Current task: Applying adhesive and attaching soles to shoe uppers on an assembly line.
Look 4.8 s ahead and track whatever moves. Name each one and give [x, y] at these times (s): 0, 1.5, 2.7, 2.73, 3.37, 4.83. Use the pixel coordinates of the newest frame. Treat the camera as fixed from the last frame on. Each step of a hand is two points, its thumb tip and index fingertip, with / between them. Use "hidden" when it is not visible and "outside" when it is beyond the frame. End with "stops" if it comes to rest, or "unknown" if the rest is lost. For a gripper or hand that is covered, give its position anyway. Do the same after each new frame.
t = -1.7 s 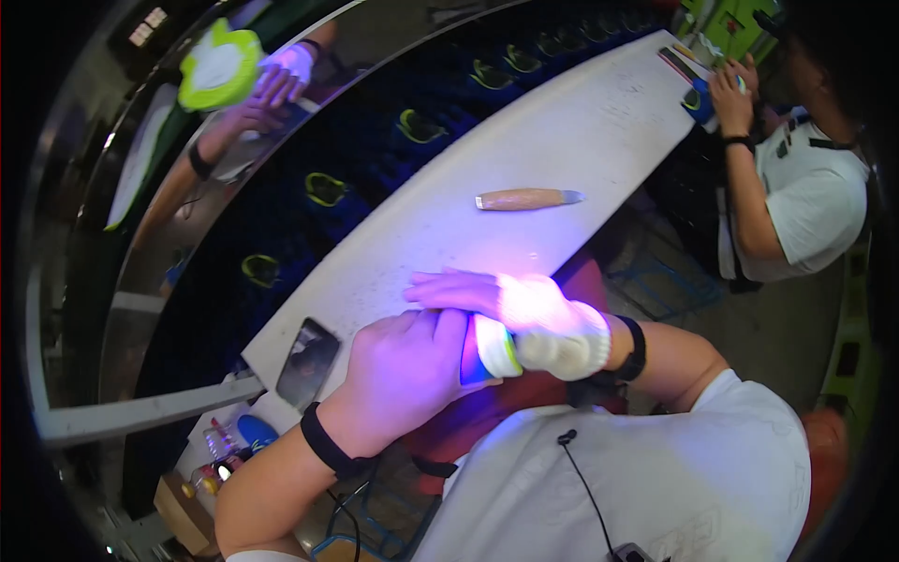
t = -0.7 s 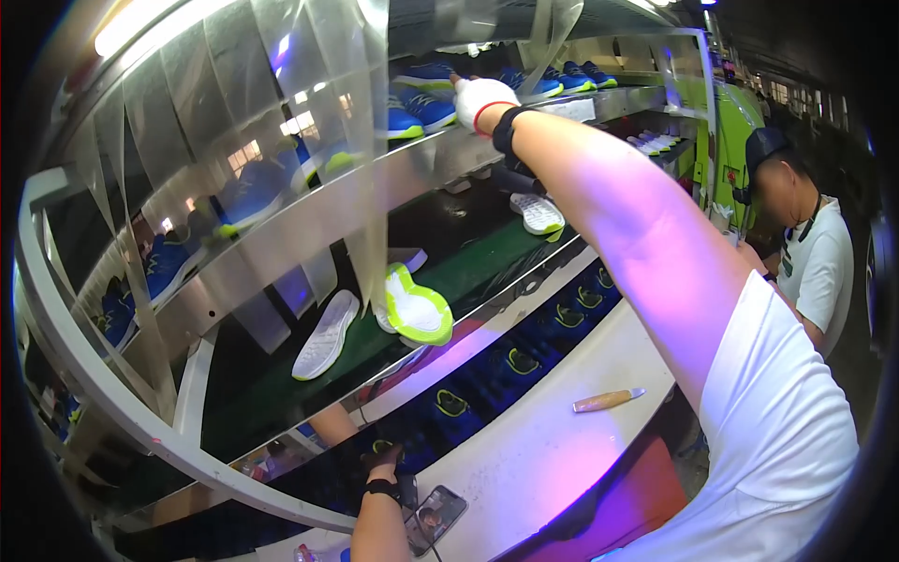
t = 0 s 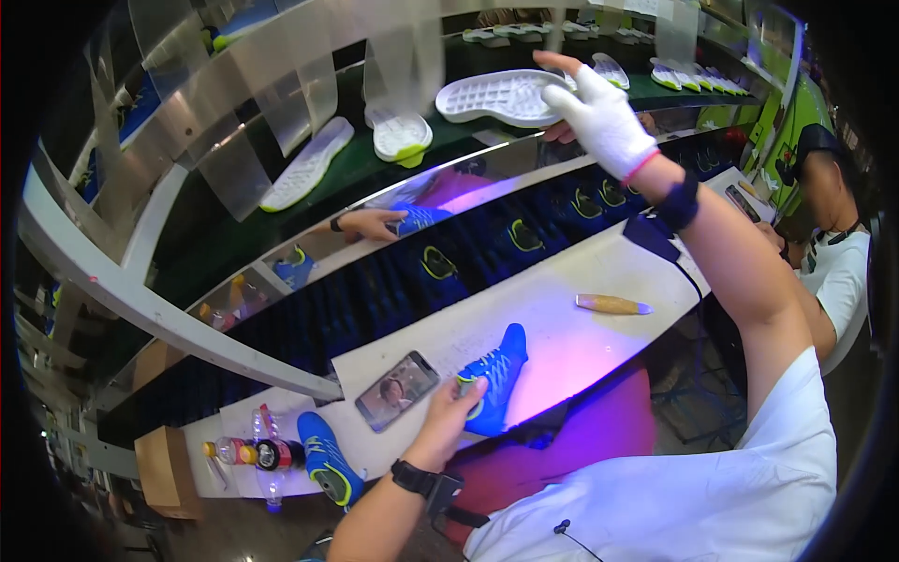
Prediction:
blue shoe upper: [496, 379] [533, 401] [469, 434] [468, 436] [546, 398] [499, 376]
white and lime sole: [503, 98] [555, 431] [488, 455] [490, 455] [575, 435] [541, 348]
left hand: [482, 380]/[486, 374] [538, 448]/[508, 438] [484, 467]/[449, 420] [484, 467]/[447, 421] [543, 447]/[536, 416] [529, 406]/[497, 365]
right hand: [546, 95]/[538, 67] [551, 442]/[575, 419] [496, 437]/[506, 426] [495, 439]/[505, 428] [566, 462]/[566, 408] [530, 333]/[518, 331]

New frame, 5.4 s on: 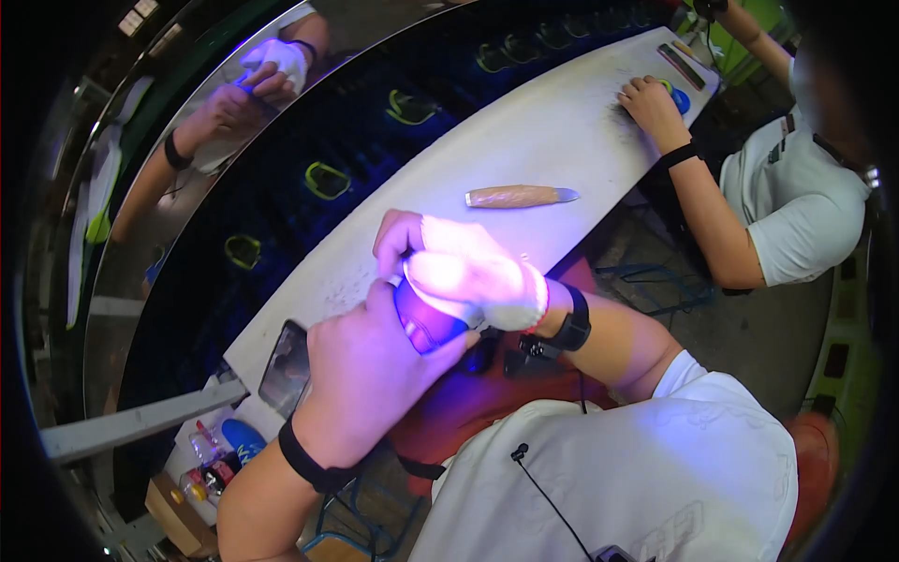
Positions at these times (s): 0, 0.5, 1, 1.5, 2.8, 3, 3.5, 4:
blue shoe upper: [426, 313] [418, 343] hidden hidden hidden hidden hidden hidden
white and lime sole: [438, 278] [443, 382] hidden hidden hidden hidden hidden hidden
blue shoe upper: [244, 254] [244, 254] [233, 272] [243, 263] [378, 315] [386, 306] [379, 310] [378, 289]
white and lime sole: hidden hidden hidden hidden hidden hidden [207, 35] [489, 241]
left hand: [461, 343]/[387, 294] [449, 426]/[395, 334] [237, 267]/[203, 276] [240, 243]/[243, 245] [398, 355]/[360, 328] [401, 347]/[362, 320] [392, 355]/[360, 329] [404, 279]/[376, 278]
right hand: [405, 278]/[387, 279] [455, 377]/[422, 306] unknown

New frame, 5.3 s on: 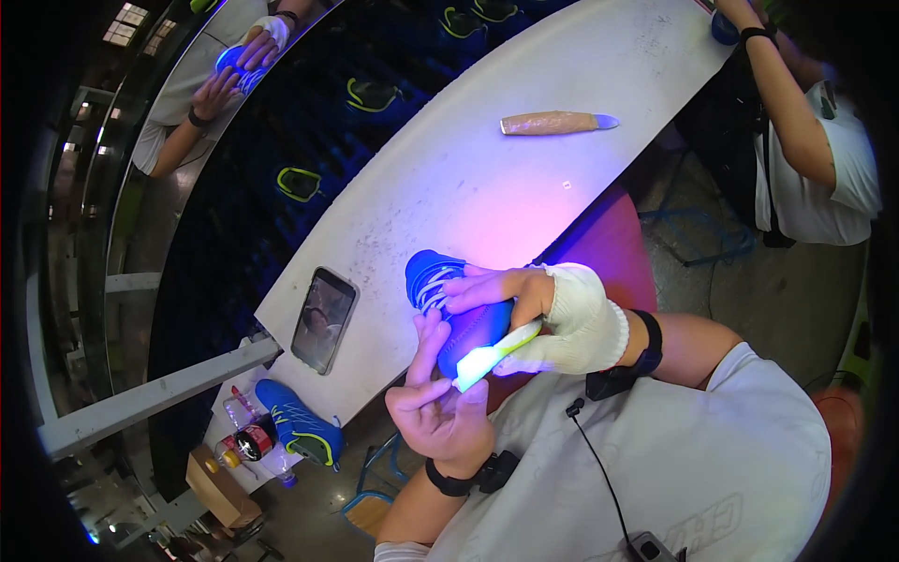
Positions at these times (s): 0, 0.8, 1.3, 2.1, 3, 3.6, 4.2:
blue shoe upper: [459, 309] [426, 336] [411, 352] [503, 275] [449, 291] [398, 275] [515, 259]
white and lime sole: [496, 354] [438, 392] [441, 377] [549, 316] [494, 261] [432, 250] [549, 246]
left hand: [483, 380]/[431, 377] [476, 405]/[414, 369] [437, 389]/[381, 345] [529, 328]/[501, 316] [489, 320]/[430, 242] [444, 282]/[402, 254] [535, 298]/[491, 238]
right hand: [500, 368]/[521, 335] [472, 369]/[477, 335] [448, 361]/[452, 345] [554, 355]/[537, 275] [470, 272]/[455, 230] [359, 233]/[366, 235] [536, 247]/[472, 202]

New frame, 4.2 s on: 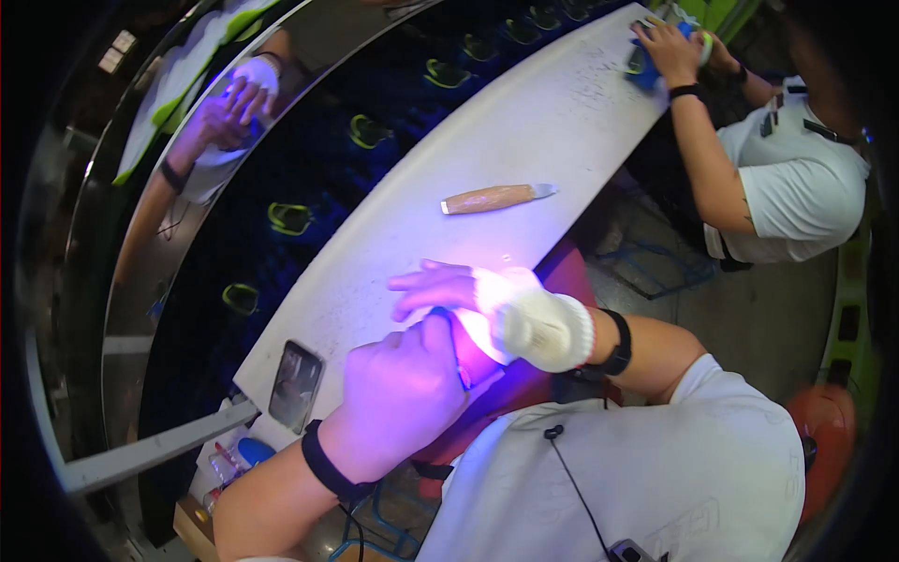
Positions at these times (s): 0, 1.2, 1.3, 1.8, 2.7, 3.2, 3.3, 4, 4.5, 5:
blue shoe upper: [242, 301] [238, 312] [242, 307] [258, 291] [426, 294] [398, 377] [399, 387] [412, 394] [389, 398] [362, 422]
white and lime sole: hidden [102, 155] [102, 155] [136, 109] [494, 294] [437, 407] [436, 415] [444, 438] [415, 443] [392, 446]
left hand: [478, 372]/[433, 324] [255, 325]/[224, 328] [246, 309]/[220, 317] [241, 269]/[244, 271] [431, 310]/[404, 281] [430, 416]/[405, 414] [439, 433]/[408, 420] [447, 469]/[392, 430] [381, 472]/[357, 443] [391, 459]/[356, 422]
right hand: [465, 340]/[409, 302] [145, 73]/[136, 55] [146, 133]/[136, 109] [153, 167]/[160, 135] [543, 274]/[541, 251] [455, 408]/[463, 381] [447, 422]/[462, 391] [444, 448]/[460, 412] [442, 431]/[434, 406] [410, 431]/[409, 408]

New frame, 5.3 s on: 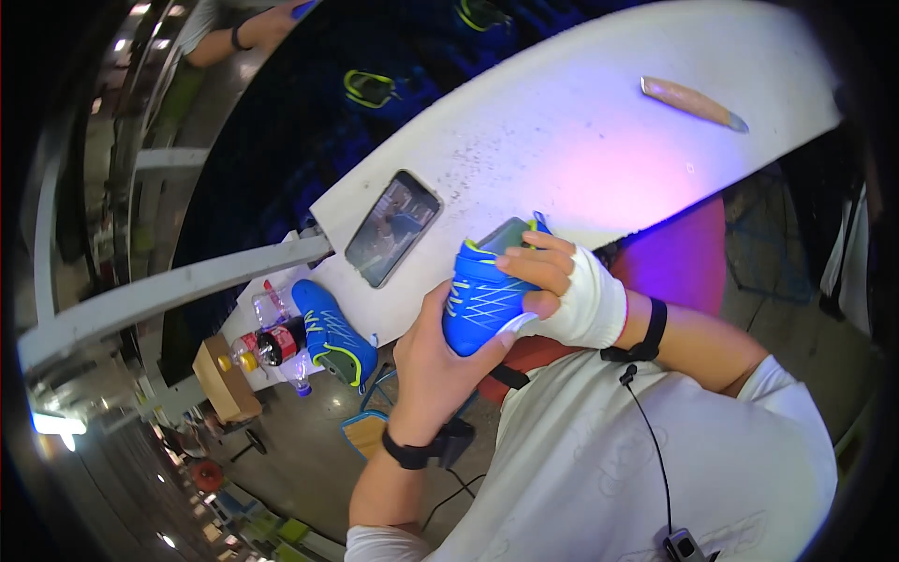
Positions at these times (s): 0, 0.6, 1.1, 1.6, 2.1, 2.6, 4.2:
blue shoe upper: [487, 292] [603, 257] [655, 233] [623, 170] [552, 218] [572, 153] [527, 252]
white and lime sole: [517, 326] [639, 329] [686, 268] [642, 216] [614, 192] [628, 140] [572, 281]
left hand: [506, 341]/[449, 280] [606, 307]/[587, 290] [635, 277]/[625, 254] [587, 259]/[563, 171] [599, 268]/[536, 185] [597, 179]/[545, 120] [531, 289]/[502, 251]
right hand: [520, 309]/[533, 304] [615, 369]/[625, 295] [695, 280]/[700, 241] [700, 191]/[676, 183] [575, 191]/[583, 157] [548, 76]/[546, 94] [588, 281]/[556, 224]

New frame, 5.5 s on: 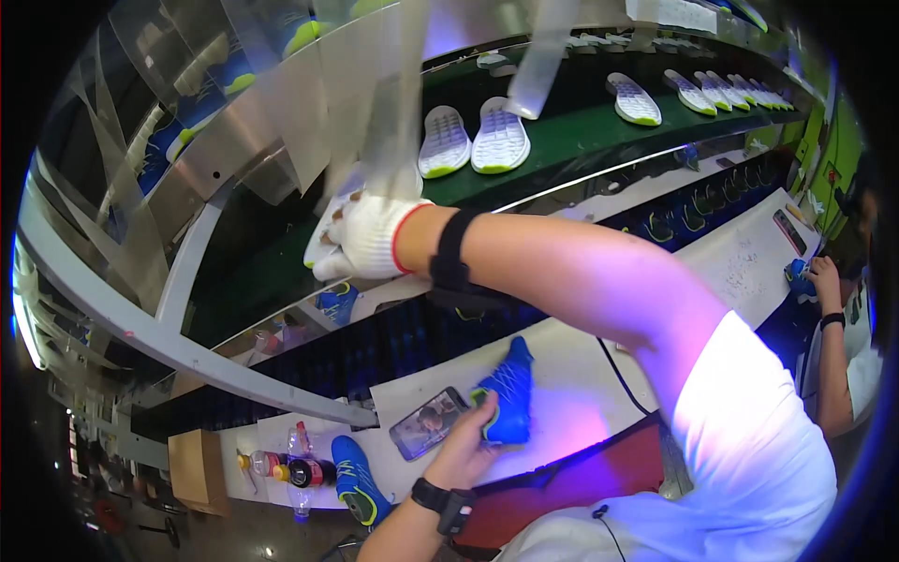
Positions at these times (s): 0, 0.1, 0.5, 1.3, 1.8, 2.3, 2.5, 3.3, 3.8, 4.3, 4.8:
blue shoe upper: [507, 393] [516, 416] [537, 388] [533, 446] [539, 461] [536, 465] [524, 471] [476, 488] [538, 458] [556, 452] [596, 428]
white and lime sole: [327, 229] [323, 231] [377, 191] [615, 425] [557, 491] [547, 504] [534, 505] [482, 514] [547, 492] [587, 491] [613, 451]
left hand: [485, 392]/[504, 391] [498, 416]/[515, 418] [541, 408]/[513, 391] [549, 458]/[525, 444] [547, 514]/[526, 500] [539, 520]/[510, 485] [507, 514]/[496, 490] [481, 516]/[451, 478] [521, 504]/[516, 465] [575, 500]/[553, 490] [595, 467]/[584, 446]
right hand: [328, 269]/[340, 234] [327, 274]/[351, 244] [382, 270]/[371, 232] [630, 441]/[636, 419] [560, 499]/[577, 474] [552, 521]/[569, 489] [538, 509]/[560, 485] [502, 503]/[513, 490] [548, 508]/[558, 465] [569, 512]/[567, 467] [619, 462]/[619, 426]

